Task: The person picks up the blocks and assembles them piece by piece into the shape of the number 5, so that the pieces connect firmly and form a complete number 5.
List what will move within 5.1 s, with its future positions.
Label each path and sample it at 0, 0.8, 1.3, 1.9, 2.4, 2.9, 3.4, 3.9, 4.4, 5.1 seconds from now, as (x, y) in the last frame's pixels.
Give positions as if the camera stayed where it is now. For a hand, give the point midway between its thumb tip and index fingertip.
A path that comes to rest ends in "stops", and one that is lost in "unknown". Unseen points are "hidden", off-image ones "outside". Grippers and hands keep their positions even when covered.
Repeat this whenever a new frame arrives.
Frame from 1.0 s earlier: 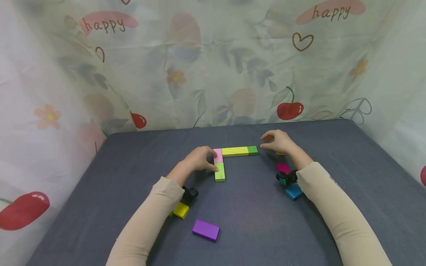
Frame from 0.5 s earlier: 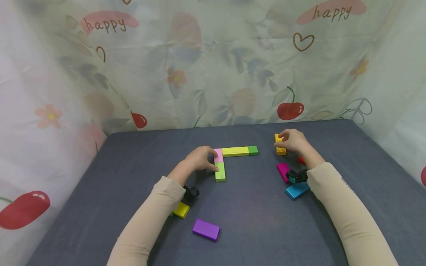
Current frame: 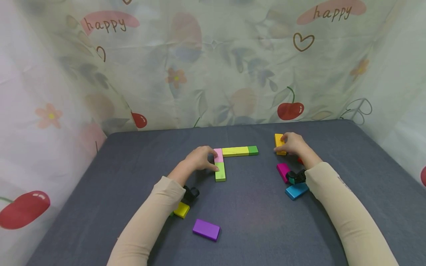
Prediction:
long orange block: (280, 144) (278, 142) (270, 141) (261, 145) (254, 149) (250, 156) (247, 162) (245, 168) (243, 171) (243, 171)
right hand: (276, 144) (278, 143) (272, 144) (265, 147) (259, 152) (254, 156) (252, 161) (249, 166) (248, 168) (254, 169)

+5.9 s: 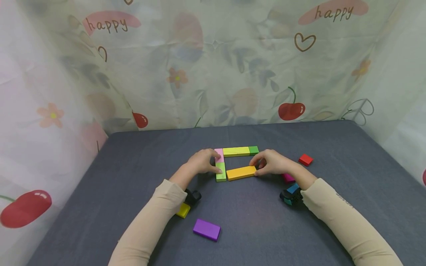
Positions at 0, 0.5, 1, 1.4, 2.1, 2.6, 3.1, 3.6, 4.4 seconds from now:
right hand: (251, 169) (250, 169) (250, 168) (250, 169) (251, 168) (256, 164) (267, 159) (280, 157) (301, 156)

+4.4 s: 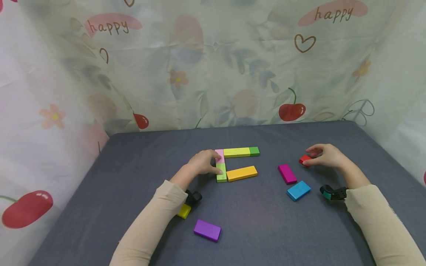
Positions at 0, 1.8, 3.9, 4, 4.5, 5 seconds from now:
small red block: (306, 160) (282, 158) (264, 167) stops
right hand: (301, 157) (279, 159) (261, 167) stops

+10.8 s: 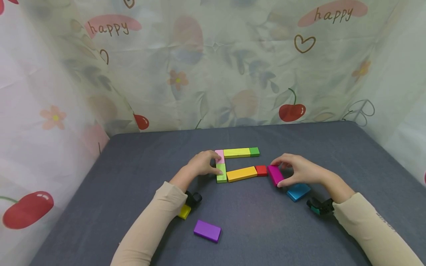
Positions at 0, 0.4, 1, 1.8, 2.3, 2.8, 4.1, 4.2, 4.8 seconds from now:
magenta block: (276, 176) (272, 178) (269, 182) (267, 185) stops
right hand: (273, 174) (269, 176) (266, 180) (263, 183) stops

